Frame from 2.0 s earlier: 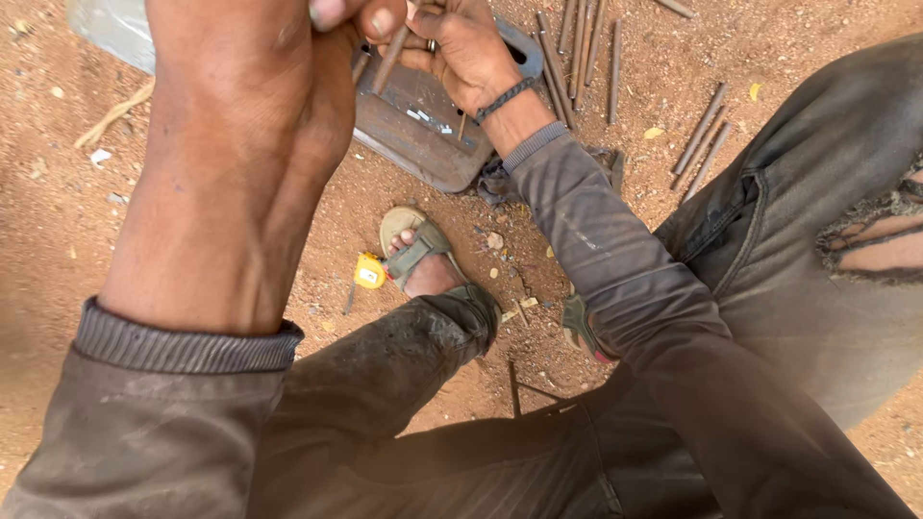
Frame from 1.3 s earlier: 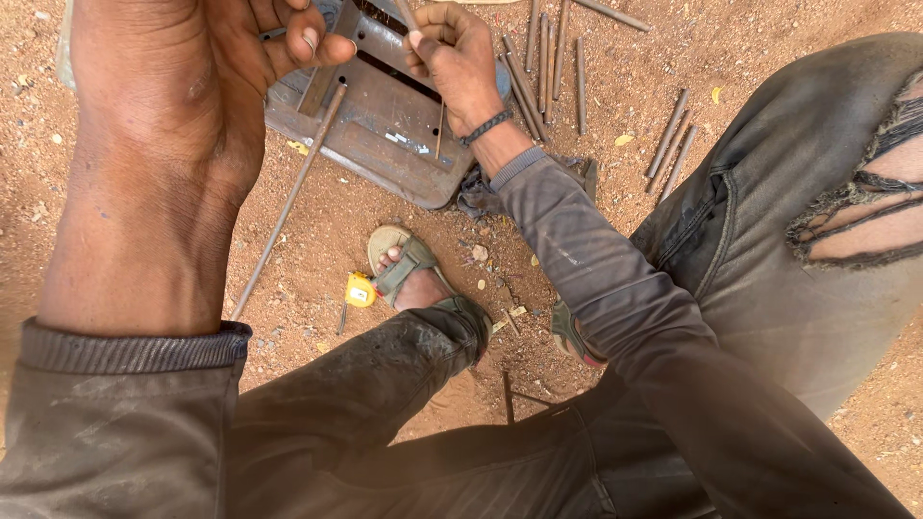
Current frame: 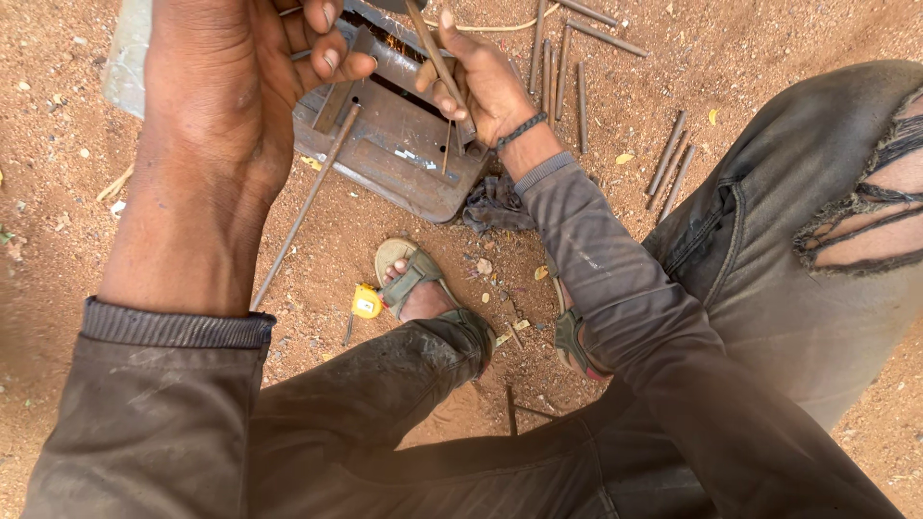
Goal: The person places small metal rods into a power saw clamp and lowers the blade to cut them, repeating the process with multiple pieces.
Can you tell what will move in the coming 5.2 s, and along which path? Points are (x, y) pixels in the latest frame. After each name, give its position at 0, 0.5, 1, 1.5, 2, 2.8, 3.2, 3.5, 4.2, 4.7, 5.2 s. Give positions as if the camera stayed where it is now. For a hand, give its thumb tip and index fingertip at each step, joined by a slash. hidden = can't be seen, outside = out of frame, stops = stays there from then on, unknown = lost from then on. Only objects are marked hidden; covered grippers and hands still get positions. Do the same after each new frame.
chop saw with orange guard: (245, 22) outside outside outside outside (112, 8) (93, 11) (94, 15) (112, 11) (119, 14) (124, 3)
short metal rod: (440, 65) (501, 87) (637, 23) outside (453, 118) (449, 113) (448, 111) (456, 117) (459, 110) (455, 68) (442, 81)
left hand: outside/(289, 12) outside outside outside outside outside outside outside/(339, 33) outside/(332, 63) outside/(335, 38) outside/(327, 49)
right hand: (441, 32)/(419, 51) (504, 57)/(479, 68) outside outside/(561, 1) (435, 105)/(440, 93) (437, 70)/(432, 69) (438, 72)/(426, 83) (425, 71)/(425, 70) (433, 77)/(437, 70) (445, 69)/(468, 65) (437, 60)/(433, 81)

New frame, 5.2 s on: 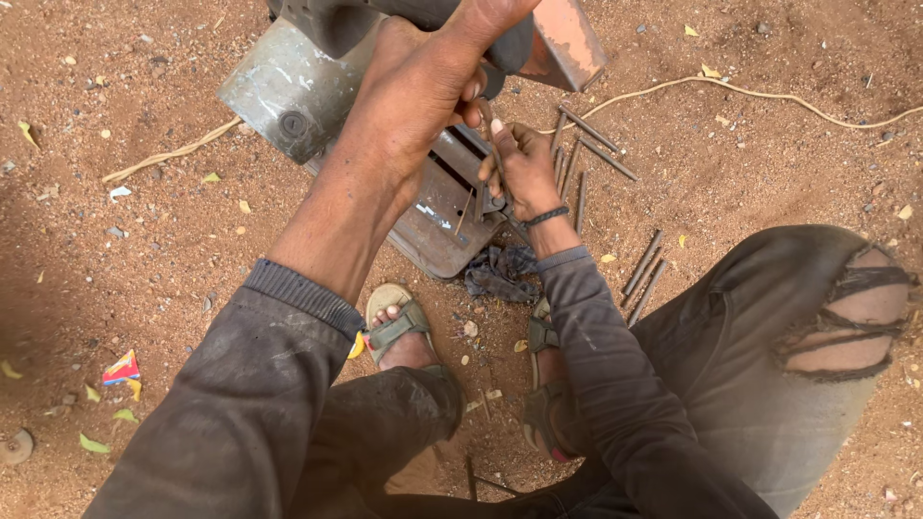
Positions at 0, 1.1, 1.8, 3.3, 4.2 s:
chop saw with orange guard: (368, 29) (454, 46) (468, 33) (387, 49) (402, 44)
short metal rod: (642, 261) (642, 261) (626, 260) (498, 132) (515, 141)
left hand: (516, 7)/(483, 103) outside/(487, 59) (527, 3)/(497, 70) (490, 10)/(461, 68) outside/(470, 47)
right hand: (497, 127)/(487, 142) (622, 280)/(630, 292) (596, 259)/(600, 273) (498, 128)/(489, 138) (510, 117)/(487, 129)

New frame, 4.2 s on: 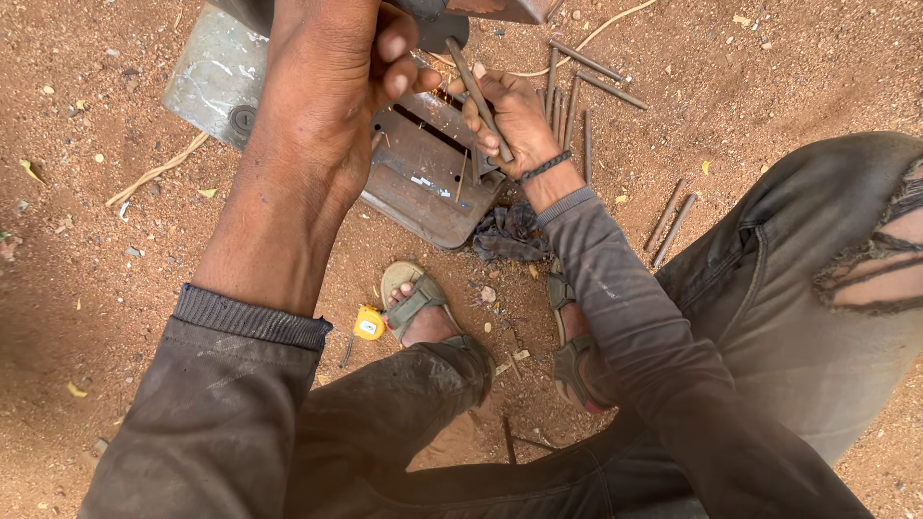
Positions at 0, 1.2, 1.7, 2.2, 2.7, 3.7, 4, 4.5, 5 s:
chop saw with orange guard: (310, 17) (311, 24) (320, 8) (312, 24) (314, 41) (296, 68) (301, 30) (323, 28) (336, 34)
short metal rod: (479, 99) (483, 75) (466, 102) (446, 118) (439, 111) (425, 107) (441, 122) (451, 125) (545, 120)
left hand: outside/(390, 4) outside/(375, 10) outside/(408, 17) outside/(394, 15) outside/(407, 27) outside/(370, 35) outside/(389, 21) outside/(401, 19) outside/(421, 20)
right hand: (482, 74)/(459, 92) (472, 83)/(494, 79) (458, 89)/(461, 95) (449, 91)/(442, 94) (443, 86)/(440, 84) (437, 82)/(432, 81) (442, 104)/(439, 96) (444, 141)/(452, 125) (541, 119)/(537, 107)

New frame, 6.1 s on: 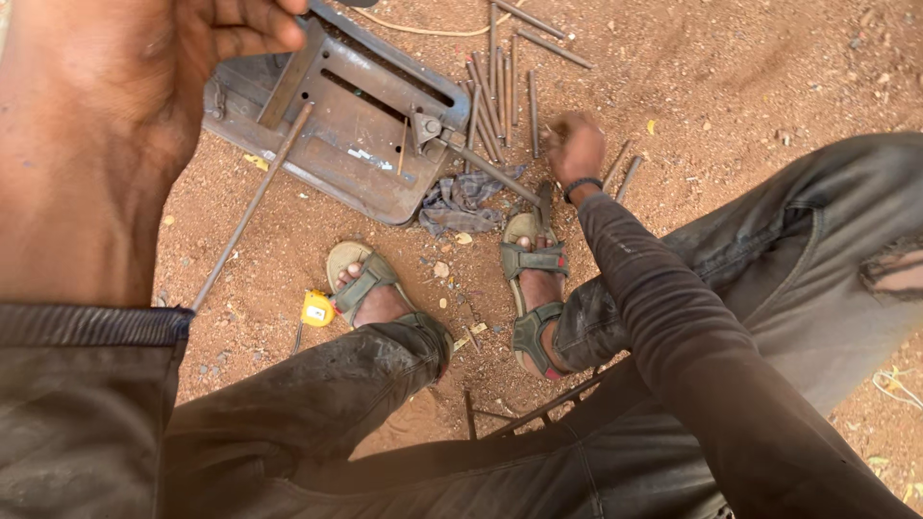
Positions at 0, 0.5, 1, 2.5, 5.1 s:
chop saw with orange guard: (231, 22) (176, 23) (111, 24) hidden hidden
short metal rod: hidden hidden (495, 85) (377, 67) (386, 87)
right hand: (555, 134)/(554, 126) (488, 136)/(472, 133) (501, 100)/(498, 93) (379, 35)/(383, 34) (388, 27)/(387, 45)

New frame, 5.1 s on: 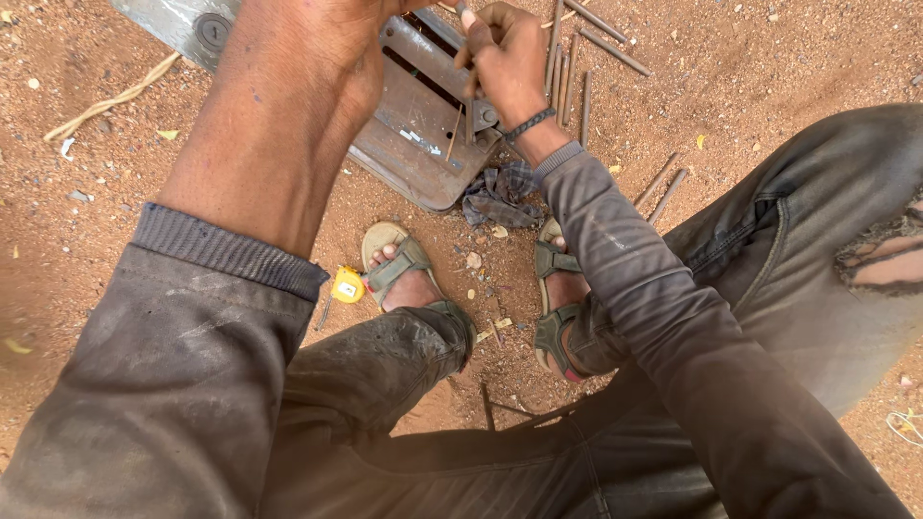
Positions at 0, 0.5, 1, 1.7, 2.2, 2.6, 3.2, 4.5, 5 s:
short metal rod: (470, 79) (491, 65) (596, 130) stops
short metal rod: (655, 180) (655, 180) (655, 180) (639, 180) (573, 99) (466, 3) (461, 54) (464, 65) (462, 37)
right hand: (472, 20)/(466, 38) (476, 19)/(469, 27) (609, 122)/(611, 131) (622, 179)/(631, 191) (563, 110)/(569, 97) (475, 36)/(479, 34) (470, 38)/(466, 49) (468, 39)/(446, 58) (455, 52)/(470, 50)

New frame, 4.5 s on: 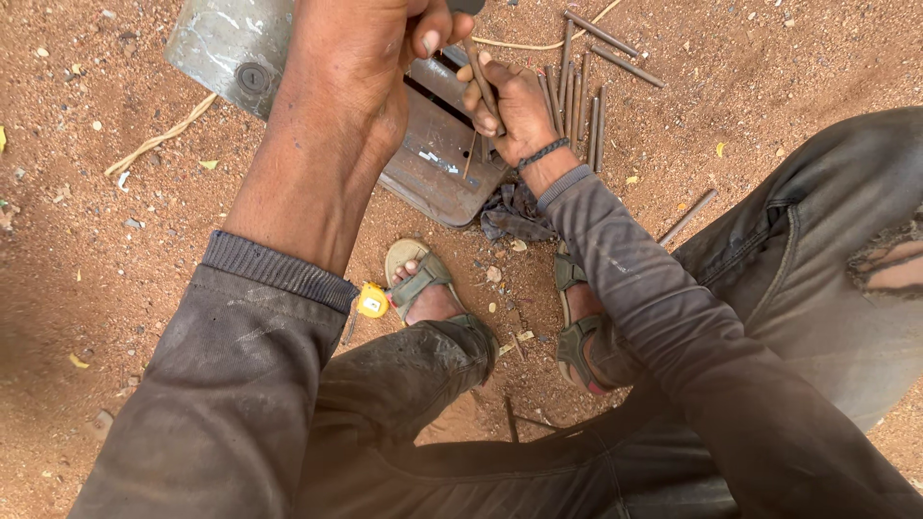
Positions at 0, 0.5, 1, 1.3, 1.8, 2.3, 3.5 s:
chop saw with orange guard: (296, 14) (304, 9) outside outside outside outside outside
short metal rod: (485, 87) (482, 61) (468, 81) (458, 79) (447, 85) (419, 130) (411, 167)
left hand: outside/(428, 1) outside outside outside outside (409, 0)/(390, 25) (393, 5)/(389, 63)
right hand: (487, 58)/(466, 78) (475, 71)/(490, 69) (458, 77)/(452, 72) (438, 77)/(439, 72) (435, 87)/(439, 72) (396, 125)/(400, 120) (384, 168)/(381, 167)

